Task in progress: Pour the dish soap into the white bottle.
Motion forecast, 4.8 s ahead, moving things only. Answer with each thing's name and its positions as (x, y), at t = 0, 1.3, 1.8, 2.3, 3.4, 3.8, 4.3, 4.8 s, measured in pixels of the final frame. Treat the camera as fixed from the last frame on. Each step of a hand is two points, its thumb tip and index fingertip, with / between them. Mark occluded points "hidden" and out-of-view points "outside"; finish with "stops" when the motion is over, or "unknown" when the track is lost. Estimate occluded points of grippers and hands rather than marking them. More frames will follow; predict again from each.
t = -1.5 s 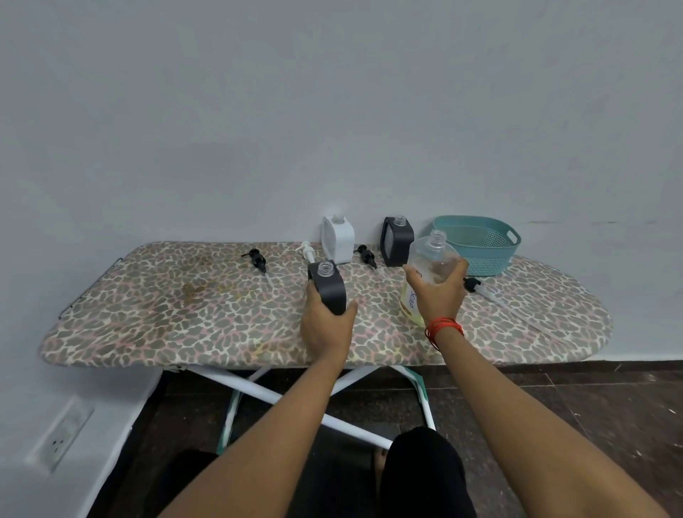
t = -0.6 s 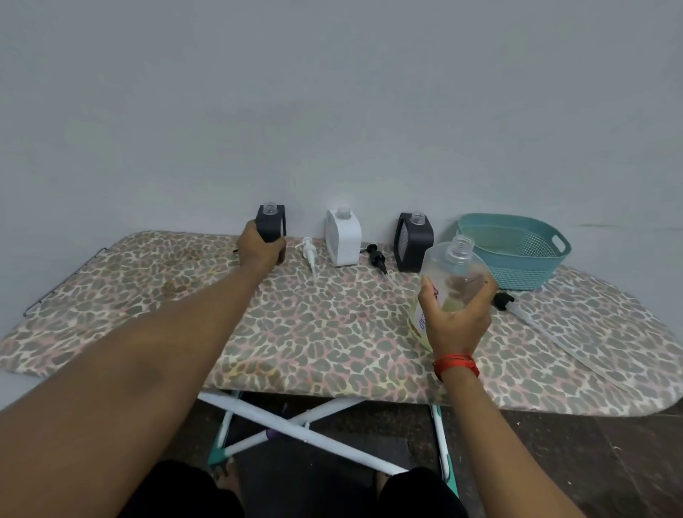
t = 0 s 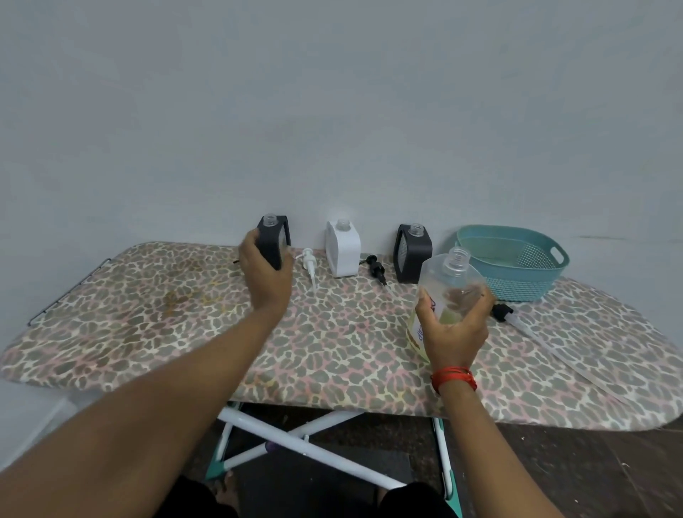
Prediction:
white dispenser bottle: (343, 249) (325, 289) (314, 303) (320, 308) stops
clear dish soap bottle: (446, 301) (445, 301) (419, 292) (406, 288) (386, 284) (390, 279) (391, 276) (394, 274)
left hand: (290, 251)/(258, 234) (344, 320)/(313, 258) (335, 328)/(301, 275) (336, 343)/(306, 284) (332, 343)/(306, 286) stops
right hand: (419, 293)/(462, 285) (419, 291)/(464, 283) (395, 289)/(429, 263) (390, 318)/(399, 264) (380, 308)/(367, 260) (381, 298)/(362, 257) (383, 293)/(360, 253) (384, 292)/(359, 252)

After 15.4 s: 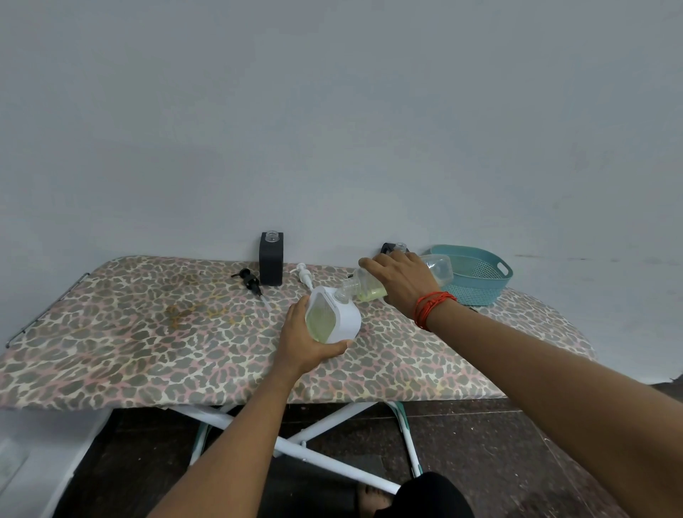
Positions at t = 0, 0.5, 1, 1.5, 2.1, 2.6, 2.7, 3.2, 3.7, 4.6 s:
clear dish soap bottle: (397, 279) (396, 278) (396, 278) (396, 278) (397, 278) (396, 278) (396, 278) (396, 277) (397, 277) (406, 290)
right hand: (389, 298)/(368, 264) (388, 296)/(367, 263) (388, 297)/(367, 263) (388, 297)/(367, 264) (389, 296)/(367, 264) (389, 296)/(367, 263) (389, 296)/(367, 263) (388, 296)/(367, 263) (389, 296)/(367, 264) (392, 292)/(406, 257)

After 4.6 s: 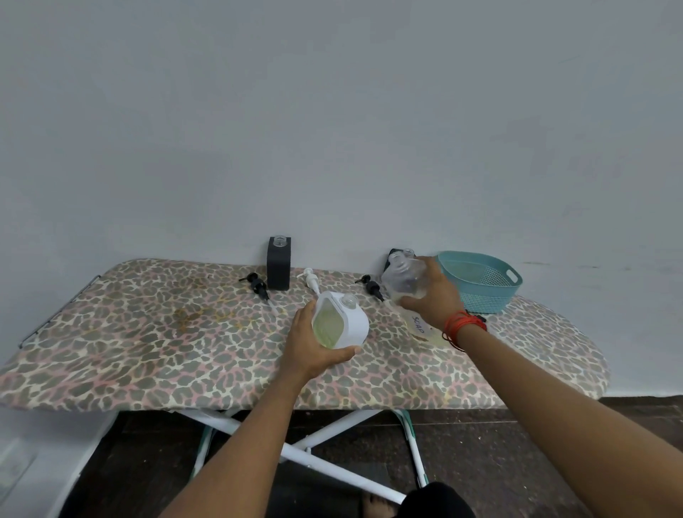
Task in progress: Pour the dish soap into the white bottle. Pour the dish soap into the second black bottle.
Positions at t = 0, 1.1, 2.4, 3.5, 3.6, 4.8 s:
white dispenser bottle: (340, 320) (333, 329) (348, 260) stops
black dispenser bottle: (396, 254) (396, 254) (396, 254) (406, 273) (408, 272) (362, 314)
clear dish soap bottle: (414, 297) (452, 316) (462, 313) (503, 315) (503, 316) (470, 302)
left hand: (358, 349)/(320, 303) (362, 360)/(324, 322) (362, 277)/(339, 261) (419, 287)/(388, 244) (419, 287)/(394, 246) (380, 335)/(348, 282)
right hand: (399, 299)/(414, 264) (438, 309)/(471, 295) (445, 305)/(482, 295) (488, 303)/(526, 300) (488, 304)/(526, 300) (451, 302)/(483, 285)

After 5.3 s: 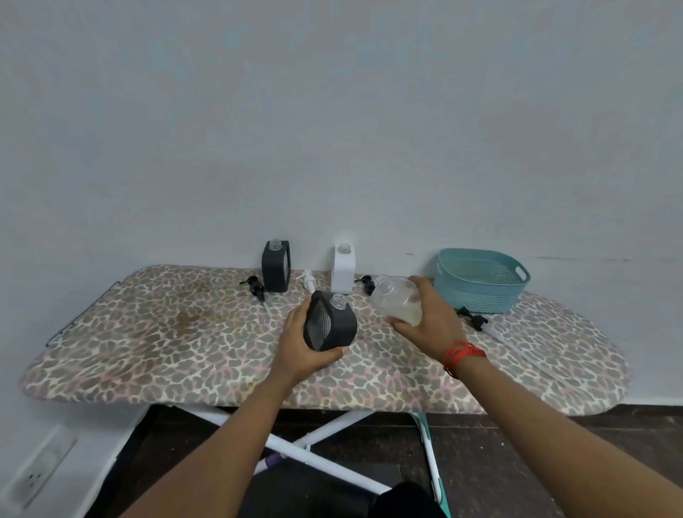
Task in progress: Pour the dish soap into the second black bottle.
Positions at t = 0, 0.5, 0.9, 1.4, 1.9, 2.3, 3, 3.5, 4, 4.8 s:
clear dish soap bottle: (403, 302) (399, 293) (385, 295) (392, 291) (391, 283) (392, 280) stops
right hand: (388, 320)/(409, 282) (392, 312)/(391, 271) (380, 313)/(369, 273) (386, 306)/(365, 273) (394, 301)/(363, 274) (396, 291)/(361, 273) stops

